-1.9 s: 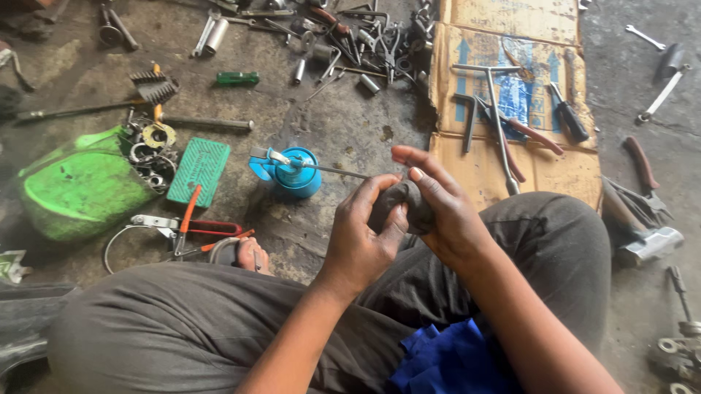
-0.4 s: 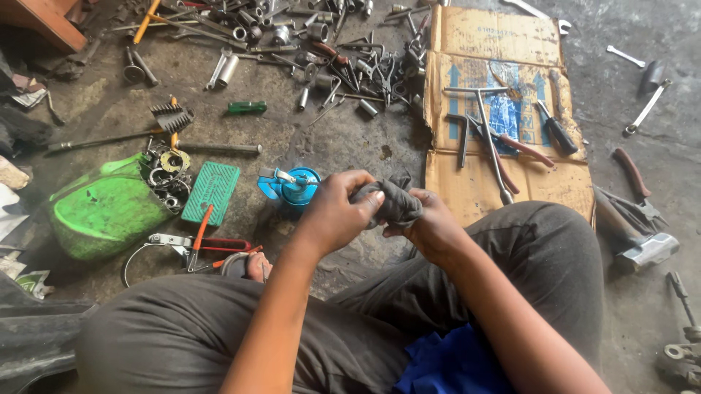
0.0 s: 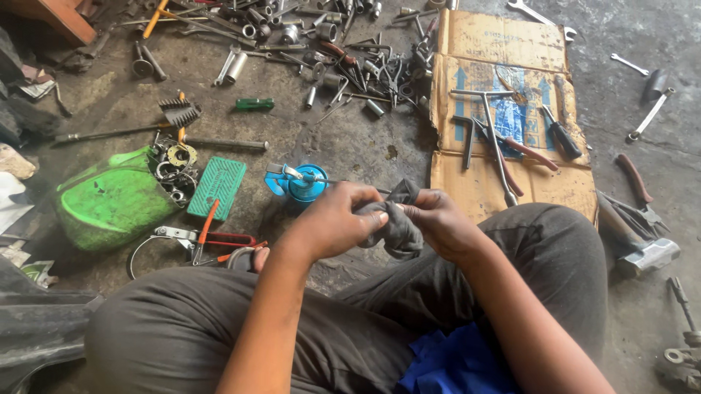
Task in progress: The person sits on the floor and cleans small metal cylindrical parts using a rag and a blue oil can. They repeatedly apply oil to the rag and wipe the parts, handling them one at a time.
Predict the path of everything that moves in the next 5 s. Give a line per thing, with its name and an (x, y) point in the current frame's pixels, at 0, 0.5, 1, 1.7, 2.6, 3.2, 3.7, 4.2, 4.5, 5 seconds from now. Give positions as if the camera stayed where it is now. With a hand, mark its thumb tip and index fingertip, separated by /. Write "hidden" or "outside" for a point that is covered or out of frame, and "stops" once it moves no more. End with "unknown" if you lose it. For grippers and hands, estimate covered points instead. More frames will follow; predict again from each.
dark grey rag: (399, 222) (387, 204) (356, 139) (450, 216) (390, 184) (384, 172) (380, 198) (381, 217) (386, 221) (381, 213)
left hand: (384, 218)/(382, 209) (384, 197)/(375, 193) (337, 138)/(330, 137) (415, 213)/(419, 200) (387, 191)/(379, 187) (372, 178)/(389, 165) (381, 217)/(388, 181) (358, 220)/(372, 198) (362, 213)/(366, 191) (378, 201)/(356, 193)
right hand: (402, 208)/(390, 207) (395, 200)/(389, 184) (370, 249)/(360, 245) (428, 159)/(426, 150) (414, 192)/(408, 187) (383, 209)/(378, 186) (399, 205)/(392, 211) (389, 218)/(378, 195) (383, 224)/(379, 199) (381, 225)/(377, 203)

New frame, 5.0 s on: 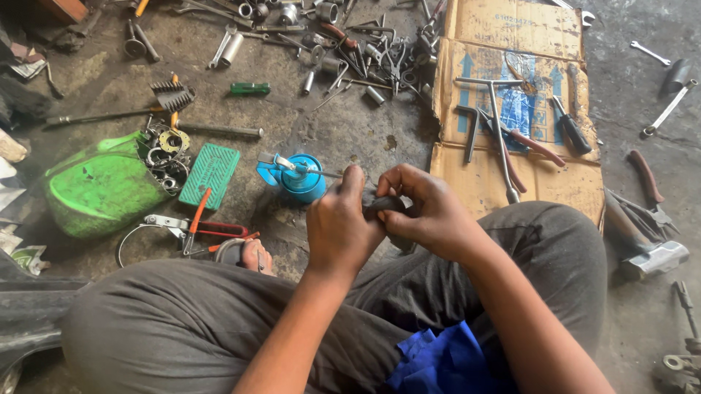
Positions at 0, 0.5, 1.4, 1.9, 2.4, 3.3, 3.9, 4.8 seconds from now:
dark grey rag: (386, 208) (383, 197) (392, 217) (394, 221) (402, 214) (390, 182) (414, 178) (381, 186)
left hand: (383, 196)/(360, 187) (372, 217)/(369, 177) (382, 216)/(379, 195) (382, 216)/(391, 189) (404, 214)/(402, 192) (376, 191)/(377, 171) (391, 197)/(398, 189) (401, 201)/(382, 170)
right hand: (385, 220)/(381, 197) (390, 221)/(392, 198) (422, 196)/(407, 196) (412, 195)/(408, 195) (424, 171)/(421, 176) (394, 196)/(396, 183) (415, 192)/(412, 180) (396, 204)/(399, 198)

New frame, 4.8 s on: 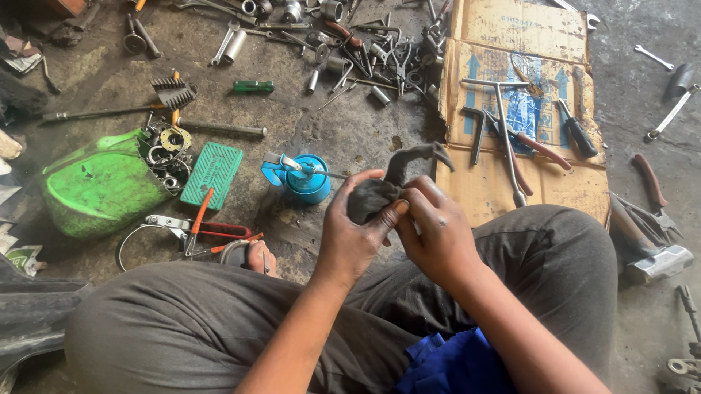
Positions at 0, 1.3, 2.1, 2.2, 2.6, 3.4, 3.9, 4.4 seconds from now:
dark grey rag: (383, 192) (405, 210) (407, 196) (403, 196) (401, 201) (384, 213) (394, 217) (400, 209)
left hand: (404, 207)/(385, 175) (395, 229)/(381, 164) (439, 241)/(383, 181) (429, 236)/(379, 177) (408, 222)/(379, 169) (395, 221)/(371, 198) (406, 239)/(389, 204) (402, 228)/(390, 197)
right hand: (398, 210)/(402, 203) (400, 210)/(387, 182) (427, 186)/(406, 182) (427, 193)/(404, 185) (404, 206)/(406, 192) (399, 225)/(384, 210) (400, 226)/(391, 203) (396, 215)/(393, 196)

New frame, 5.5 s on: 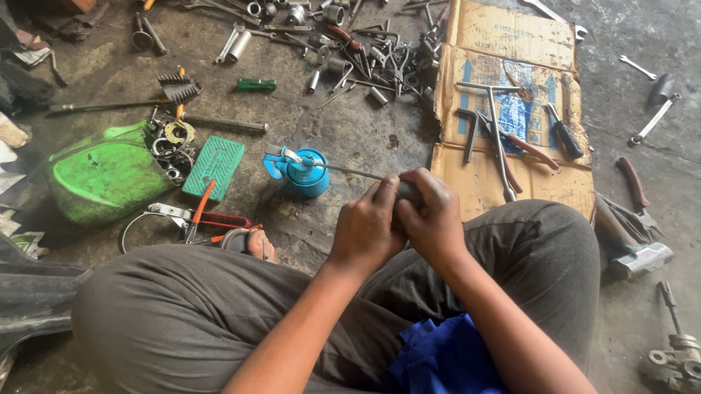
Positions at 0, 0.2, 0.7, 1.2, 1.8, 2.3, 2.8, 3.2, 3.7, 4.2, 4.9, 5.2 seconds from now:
dark grey rag: (405, 197) (402, 198) (406, 200) (404, 198) (392, 184) (445, 165) (403, 187) (402, 187) (427, 168) (401, 187) (395, 195) (394, 196)
left hand: (401, 206)/(398, 176) (399, 210)/(393, 180) (407, 214)/(396, 178) (412, 207)/(394, 176) (407, 205)/(380, 153) (283, 157)/(273, 143) (270, 153)/(275, 150) (268, 152)/(270, 154) (267, 153)/(266, 152) (266, 150)/(261, 147) stops
right hand: (403, 199)/(400, 181) (399, 203)/(391, 182) (402, 207)/(402, 191) (406, 205)/(397, 182) (412, 194)/(398, 159) (467, 147)/(446, 145) (422, 160)/(410, 161) (418, 162)/(407, 163) (446, 154)/(450, 142) (414, 170)/(412, 161) (401, 175)/(398, 169) (401, 175)/(396, 169)

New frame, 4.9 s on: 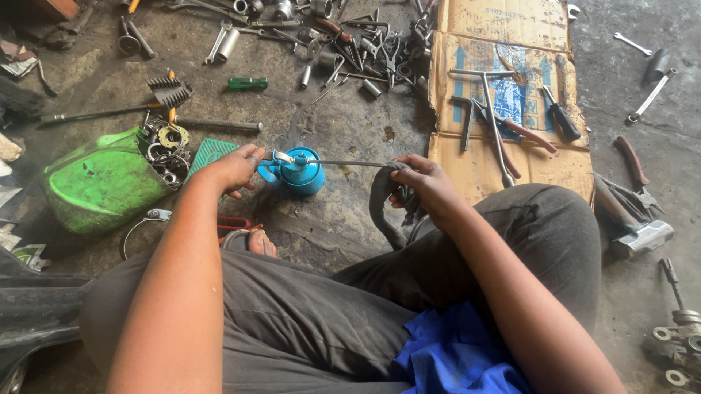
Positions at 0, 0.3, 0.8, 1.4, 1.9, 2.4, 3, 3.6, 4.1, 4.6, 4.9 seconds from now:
dark grey rag: (390, 193) (389, 194) (421, 174) (408, 155) (390, 145) (405, 148) (507, 103) (480, 100) (456, 95) (428, 98) (433, 101)
silver cylindrical socket: (371, 88) (371, 88) (371, 88) (371, 88) (371, 88) (371, 88) (371, 88) (378, 75) (390, 96) (375, 102) (390, 104)
left hand: (262, 153)/(258, 149) (264, 151)/(259, 148) (273, 145)/(267, 132) (407, 163)/(404, 158) (389, 148)/(393, 138) (414, 178)/(399, 135) (396, 123)/(388, 120) (379, 86)/(377, 78) (388, 103)/(379, 102) (377, 116)/(366, 111) (394, 124)/(382, 115)
right hand: (395, 172)/(392, 166) (395, 173)/(390, 166) (436, 159)/(430, 144) (423, 154)/(420, 138) (391, 180)/(397, 138) (409, 180)/(421, 130) (508, 118)/(500, 103) (495, 99)/(480, 75) (457, 95)/(455, 83) (422, 104)/(428, 83) (422, 104)/(437, 74)

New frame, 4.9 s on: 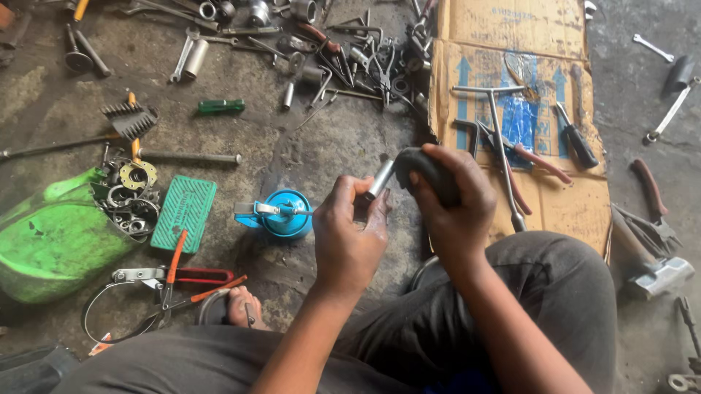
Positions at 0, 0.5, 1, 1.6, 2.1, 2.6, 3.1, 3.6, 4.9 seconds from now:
dark grey rag: (425, 174) (436, 176) (477, 184) (443, 178) (409, 191) (459, 177) (412, 198) (444, 193) (454, 178)
silver cylindrical socket: (380, 178) (395, 194) (399, 182) (387, 184) (391, 189) (396, 194) (397, 190) (397, 186) (386, 179)
left hand: (385, 196)/(372, 187) (395, 207)/(385, 197) (392, 190)/(384, 187) (373, 188)/(373, 202) (371, 186)/(390, 209) (375, 191)/(390, 223) (375, 193)/(390, 220) (396, 192)/(382, 186) (382, 184)/(384, 163)
right hand: (414, 176)/(429, 148) (434, 182)/(441, 156) (473, 186)/(492, 162) (435, 185)/(456, 169) (415, 203)/(425, 189) (456, 185)/(484, 170) (421, 204)/(439, 197) (438, 201)/(469, 180) (465, 169)/(467, 158)

